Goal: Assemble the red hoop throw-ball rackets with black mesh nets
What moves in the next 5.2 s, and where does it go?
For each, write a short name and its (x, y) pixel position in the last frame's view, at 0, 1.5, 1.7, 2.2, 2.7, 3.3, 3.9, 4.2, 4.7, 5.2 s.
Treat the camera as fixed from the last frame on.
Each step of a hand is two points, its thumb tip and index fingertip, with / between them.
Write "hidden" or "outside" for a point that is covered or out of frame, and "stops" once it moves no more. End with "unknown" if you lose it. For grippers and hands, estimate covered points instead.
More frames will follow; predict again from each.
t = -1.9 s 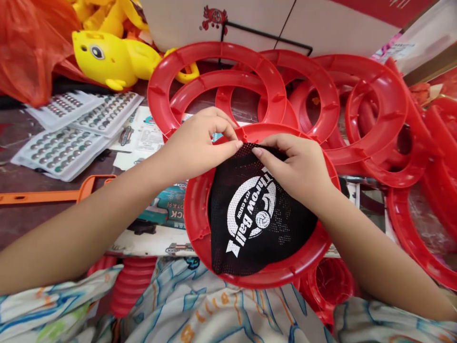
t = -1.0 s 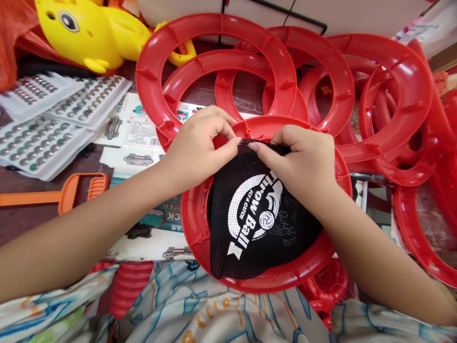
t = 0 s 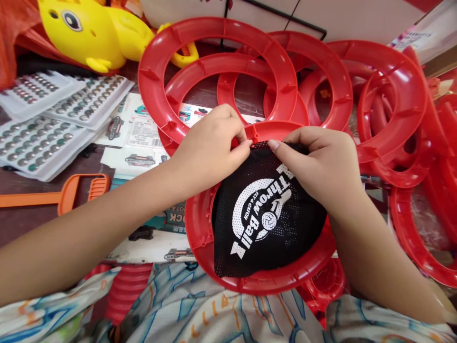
left hand: (243, 140)/(240, 147) (251, 148)/(260, 145) (251, 148)/(259, 145) (247, 160)/(256, 137) (251, 161)/(261, 150) (250, 160)/(258, 146) (237, 146)/(249, 134) (274, 142)/(276, 139) (277, 139)/(271, 143) (279, 140)/(270, 144)
right hand: (271, 142)/(280, 155) (273, 135)/(287, 152) (273, 140)/(285, 154) (277, 141)/(284, 154) (274, 137)/(277, 147) (270, 135)/(278, 144) (291, 148)/(288, 154) (299, 143)/(290, 148) (298, 150)/(279, 145) (296, 151)/(278, 145)

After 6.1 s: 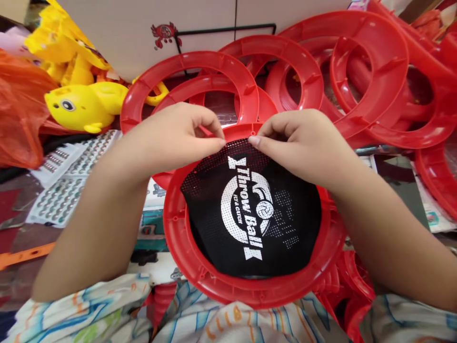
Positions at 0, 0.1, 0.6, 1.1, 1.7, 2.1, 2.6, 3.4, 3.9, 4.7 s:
black Throw Ball mesh net: (253, 208) (253, 207) (253, 206) (253, 206) (250, 207) (245, 210) (245, 211) (243, 207) (249, 206) (250, 202)
left hand: (223, 144)/(223, 148) (232, 141)/(234, 144) (241, 137)/(240, 145) (239, 141)/(238, 143) (227, 141)/(222, 149) (227, 145)/(220, 152) (228, 146)/(219, 154) (225, 143)/(216, 141) (261, 167)/(267, 154) (252, 154)/(258, 136)
right hand: (253, 141)/(259, 152) (255, 138)/(260, 149) (258, 138)/(259, 146) (256, 138)/(258, 145) (260, 141)/(258, 140) (305, 89)/(301, 113) (325, 91)/(326, 106) (297, 144)/(288, 149) (294, 141)/(281, 148) (305, 138)/(287, 143)

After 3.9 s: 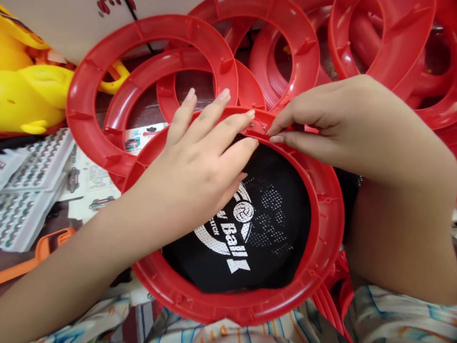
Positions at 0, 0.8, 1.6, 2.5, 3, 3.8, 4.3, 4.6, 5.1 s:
red plastic hoop frame: (233, 216) (233, 216) (230, 218) (242, 225) (239, 227) (230, 218) (227, 217) stops
black Throw Ball mesh net: (230, 213) (228, 210) (231, 214) (237, 221) (232, 217) (225, 210) stops
left hand: (242, 164)/(250, 146) (226, 148)/(234, 122) (210, 146)/(224, 137) (267, 184)/(290, 159) (266, 183)/(292, 156) (273, 180)/(298, 153) (276, 179)/(298, 150) (276, 178)/(298, 150) (270, 179)/(287, 159)
right hand: (284, 127)/(268, 137) (297, 122)/(275, 129) (314, 113)/(287, 124) (301, 132)/(285, 143) (289, 134)/(271, 143) (280, 132)/(270, 138) (279, 130)/(274, 140) (282, 131)/(276, 140) (278, 135)/(279, 148)

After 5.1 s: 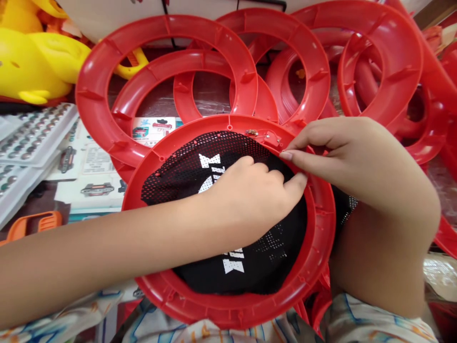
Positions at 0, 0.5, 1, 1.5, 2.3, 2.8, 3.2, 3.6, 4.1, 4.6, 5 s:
red plastic hoop frame: (228, 222) (235, 219) (240, 219) (245, 219) (248, 222) (246, 222) (251, 225) (254, 227) (247, 222) (242, 220) (230, 221)
black Throw Ball mesh net: (226, 213) (234, 215) (238, 215) (241, 216) (244, 217) (241, 216) (240, 218) (241, 217) (237, 213) (235, 212) (220, 211)
left hand: (275, 189)/(291, 172) (268, 160)/(266, 158) (252, 158)/(268, 154) (247, 159)/(266, 152) (247, 162)/(268, 151) (248, 163)/(273, 148) (224, 137)/(239, 124) (216, 119)/(224, 125) (235, 131)/(228, 134) (229, 129)/(227, 135) (207, 123)/(216, 128)
right hand: (289, 150)/(288, 162) (291, 156)/(291, 170) (295, 155)/(294, 165) (298, 155)/(293, 169) (303, 157)/(305, 171) (299, 152)/(285, 160) (300, 138)/(289, 143) (268, 138)/(259, 141) (256, 128)/(252, 137) (255, 126)/(253, 136) (274, 154)/(273, 162)

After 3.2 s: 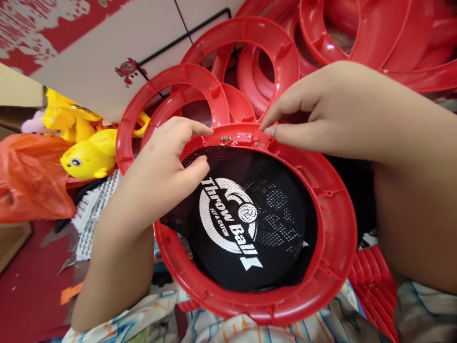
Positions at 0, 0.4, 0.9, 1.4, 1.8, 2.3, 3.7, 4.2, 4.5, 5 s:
red plastic hoop frame: (253, 222) (255, 223) (248, 220) (246, 219) (230, 222) (233, 224) (227, 226) (231, 227) (225, 227) (229, 230)
black Throw Ball mesh net: (241, 217) (240, 216) (237, 214) (237, 213) (220, 215) (225, 220) (226, 218) (229, 218) (222, 217) (229, 222)
left hand: (202, 154)/(213, 137) (190, 143)/(201, 144) (210, 145)/(209, 149) (208, 144)/(208, 150) (187, 149)/(198, 148) (211, 150)/(217, 151) (212, 143)/(213, 146) (214, 144)/(215, 151) (215, 142)/(225, 138) (228, 151)/(246, 150)
right hand: (273, 124)/(266, 132) (239, 139)/(236, 143) (228, 134)/(230, 142) (229, 132)/(231, 141) (244, 151)/(255, 157) (232, 160)/(244, 157) (234, 146)/(230, 146) (241, 146)/(233, 147) (255, 145)/(247, 131) (267, 142)/(255, 136)

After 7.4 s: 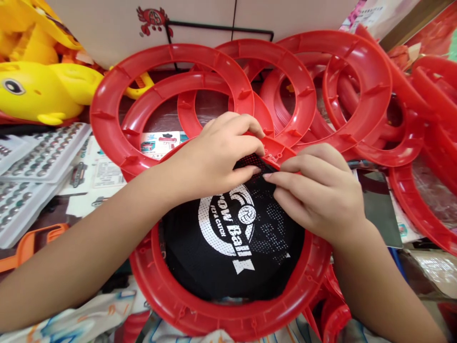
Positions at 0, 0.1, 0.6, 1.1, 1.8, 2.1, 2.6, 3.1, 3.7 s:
red plastic hoop frame: (231, 234) (231, 234) (229, 235) (229, 233) (230, 234) (230, 233) (235, 233) (245, 231) (247, 229)
left hand: (255, 162)/(260, 157) (256, 159)/(260, 158) (253, 146)/(260, 153) (253, 151)/(264, 159) (257, 160)/(255, 165) (256, 159)/(253, 165) (243, 142)/(246, 147) (232, 151)/(231, 149) (243, 144)/(243, 147)
right hand: (274, 178)/(267, 177) (278, 172)/(271, 172) (281, 158)/(272, 155) (278, 160)/(268, 154) (277, 161)/(268, 163) (274, 160)/(270, 166) stops

